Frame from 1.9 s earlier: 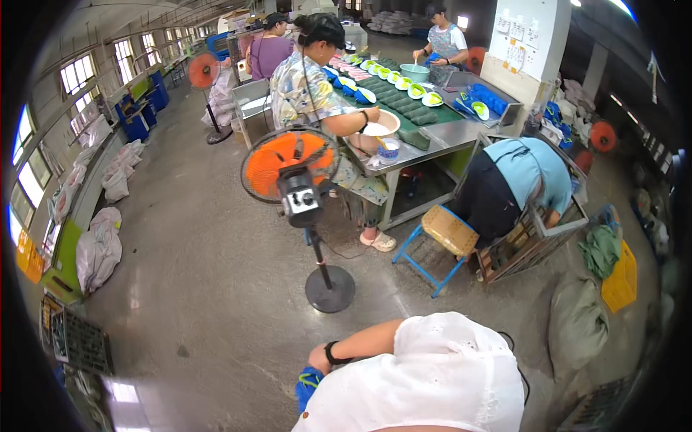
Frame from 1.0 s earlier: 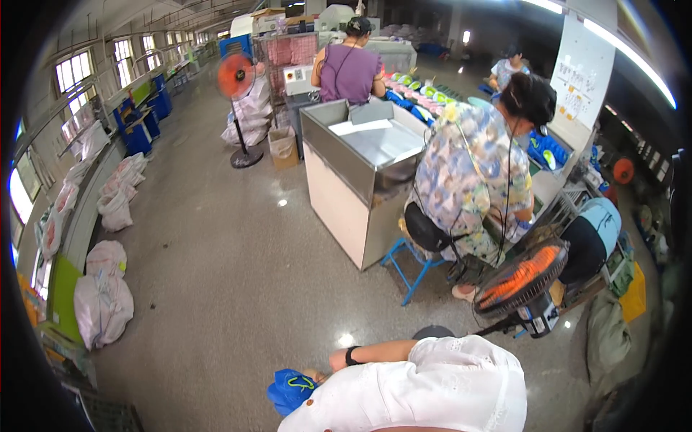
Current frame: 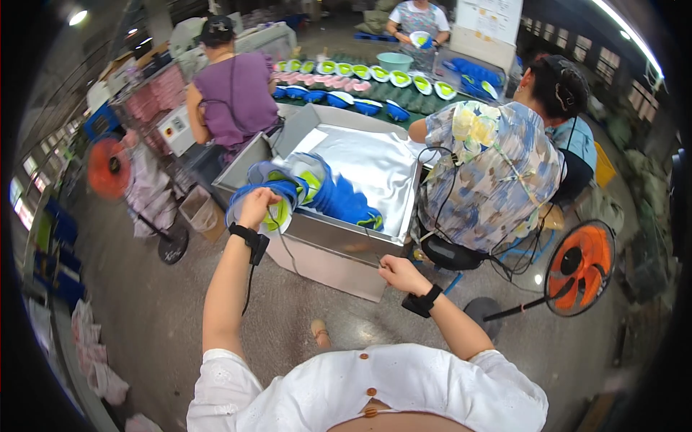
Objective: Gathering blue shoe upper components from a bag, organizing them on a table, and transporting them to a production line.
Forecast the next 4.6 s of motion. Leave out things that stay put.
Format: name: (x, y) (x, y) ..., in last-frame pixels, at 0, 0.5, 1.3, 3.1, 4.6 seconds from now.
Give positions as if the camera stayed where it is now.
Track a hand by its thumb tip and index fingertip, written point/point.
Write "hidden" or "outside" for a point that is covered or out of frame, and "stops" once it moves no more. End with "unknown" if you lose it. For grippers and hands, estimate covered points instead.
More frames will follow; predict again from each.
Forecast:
bundle of blue shoe uppers: (308, 197) (318, 198) (329, 202) (329, 202) hidden
black cord: (370, 243) (373, 257) (420, 378) (587, 358) (622, 216)
left hand: (269, 189)/(275, 199) (260, 182)/(259, 188) (372, 376)/(379, 371) (586, 345)/(579, 347) (619, 207)/(618, 202)
right hand: (380, 269)/(385, 272) (377, 281)/(380, 295) outside (596, 361)/(594, 363) (626, 229)/(624, 230)

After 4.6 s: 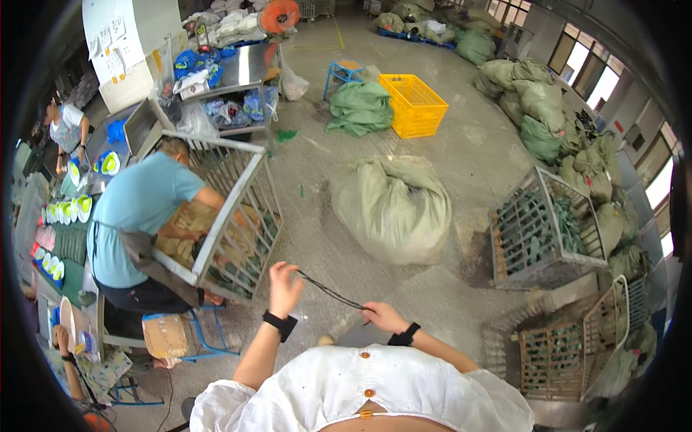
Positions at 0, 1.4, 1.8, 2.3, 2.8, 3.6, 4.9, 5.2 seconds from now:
black cord: (330, 292) (329, 176) (360, 189) (350, 196) (339, 203) hidden hidden hidden
large pale green woven sack: (391, 208) (391, 208) (390, 205) (390, 207) (388, 194) (364, 156) stops
stack of blue shoe uppers: hidden hidden hidden (373, 211) (367, 220) (402, 127) (296, 65) (267, 38)
strung bundle of blue shoe uppers: hidden hidden hidden hidden hidden (427, 108) (302, 40) (286, 12)
left hand: (298, 280)/(293, 268) (334, 175)/(334, 179) (363, 191)/(363, 187) (355, 214)/(353, 218) (341, 205)/(341, 202) (366, 177)/(367, 178) (286, 73)/(287, 79) (265, 41)/(260, 43)
right hand: (364, 312)/(360, 312) (362, 203)/(363, 197) (387, 209)/(387, 211) (407, 236)/(410, 234) (363, 196)/(367, 198) (433, 115)/(432, 112) (308, 27)/(304, 30) (305, 9)/(300, 8)

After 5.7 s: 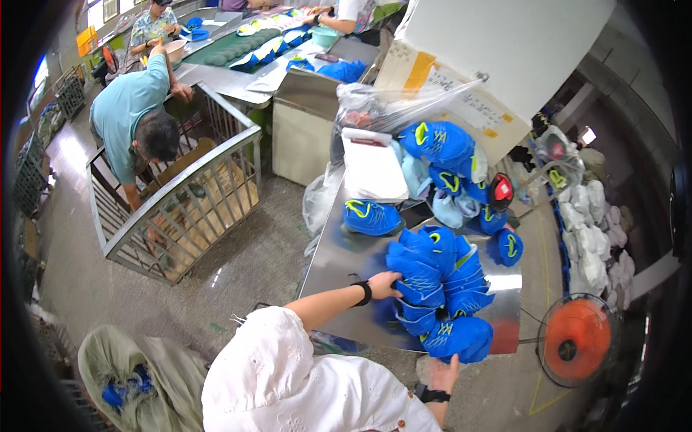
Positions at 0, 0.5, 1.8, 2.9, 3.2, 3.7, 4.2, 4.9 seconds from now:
black cord: hidden (359, 280) (386, 271) hidden hidden hidden hidden (475, 233)
stack of blue shoe uppers: (419, 270) (414, 249) (429, 260) (401, 274) (410, 289) (404, 282) (405, 280) (425, 295)
strung bundle of blue shoe uppers: (465, 302) (464, 291) (471, 291) (459, 298) (471, 300) (456, 292) (459, 290) (449, 301)
left hand: (399, 296)/(400, 282) (366, 283)/(370, 278) (403, 304)/(399, 294) (413, 336)/(422, 328) (424, 270)/(428, 255) (398, 271)/(401, 258) (428, 264)/(425, 258) (488, 234)/(485, 236)
right hand: (455, 356)/(451, 351) (446, 334)/(443, 340) (459, 339)/(466, 330) (464, 346)/(461, 330) (459, 286)/(459, 267) (473, 282)/(470, 267) (458, 286)/(460, 277) (434, 266)/(437, 263)

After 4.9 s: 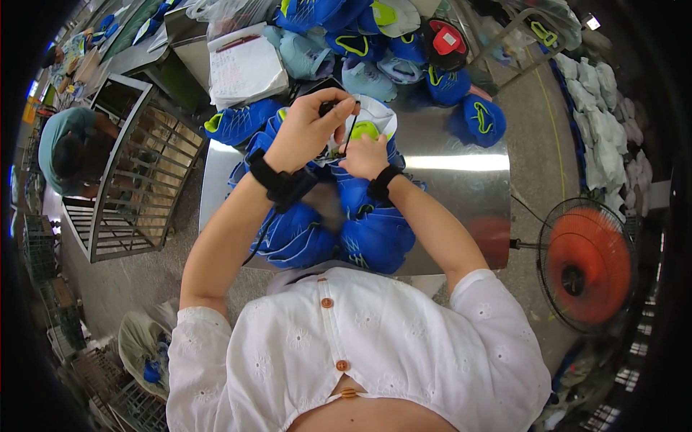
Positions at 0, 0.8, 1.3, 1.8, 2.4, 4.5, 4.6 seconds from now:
black cord: (327, 108) hidden hidden hidden hidden (124, 162) (121, 164)
stack of blue shoe uppers: (283, 216) (283, 216) (283, 216) (283, 216) (272, 203) (153, 135) (150, 134)
strung bundle of blue shoe uppers: (373, 205) (390, 195) (394, 198) (395, 202) (385, 209) (135, 160) (135, 160)
left hand: (353, 104)/(358, 107) (332, 90)/(336, 88) (401, 163)/(394, 143) (390, 155)/(389, 132) (294, 264)/(286, 233) (124, 184)/(136, 126) (121, 186)/(131, 127)
right hand: (340, 161)/(347, 156) (409, 132)/(412, 140) (456, 116)/(442, 124) (519, 222)/(514, 216) (331, 247)/(334, 218) (170, 125)/(189, 97) (168, 124)/(186, 95)

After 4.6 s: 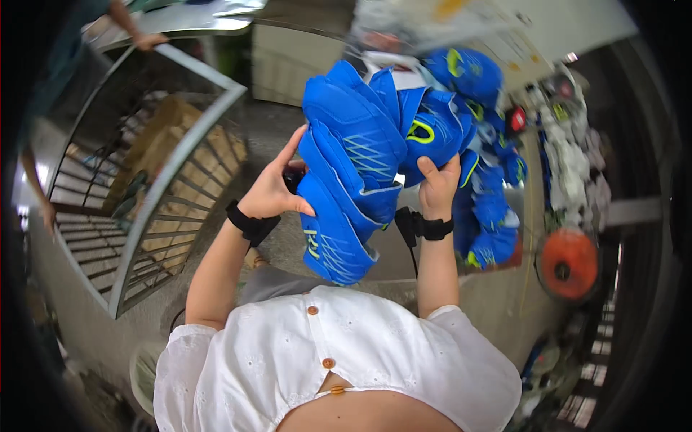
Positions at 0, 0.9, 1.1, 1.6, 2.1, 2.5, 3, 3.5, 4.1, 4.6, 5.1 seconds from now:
black cord: (292, 178) (300, 104) (308, 78) outside outside hidden hidden hidden hidden hidden hidden
stack of blue shoe uppers: (365, 153) (329, 54) (334, 27) outside outside outside outside stops
dark green shoe sole: hidden outside outside outside outside outside outside (166, 5) outside outside outside
left hand: (313, 215)/(303, 125) (329, 116)/(286, 76) (331, 85)/(286, 55) outside outside (320, 7)/outside outside (171, 7)/(156, 31) outside/(163, 13) outside/(175, 7) outside
right hand: (415, 157)/(432, 134) (382, 34)/(368, 29) (378, 12)/(365, 8) outside outside outside outside outside outside (237, 9)/(236, 9) (224, 20)/(228, 21)

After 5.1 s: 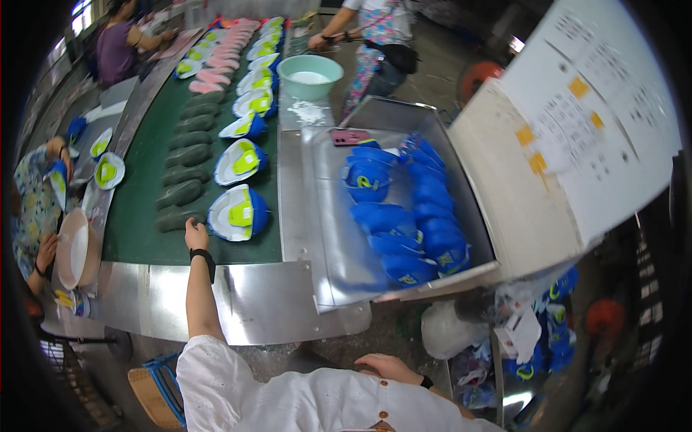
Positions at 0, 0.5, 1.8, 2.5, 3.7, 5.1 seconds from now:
strung bundle of blue shoe uppers: hidden (577, 367) (556, 350) (566, 359) outside hidden
left hand: (198, 223)/(188, 217) (466, 301)/(473, 297) (554, 308)/(555, 294) (582, 351)/(579, 354) outside unknown
right hand: (362, 372)/(359, 363) outside (534, 389)/(545, 386) (542, 381)/(540, 378) outside unknown

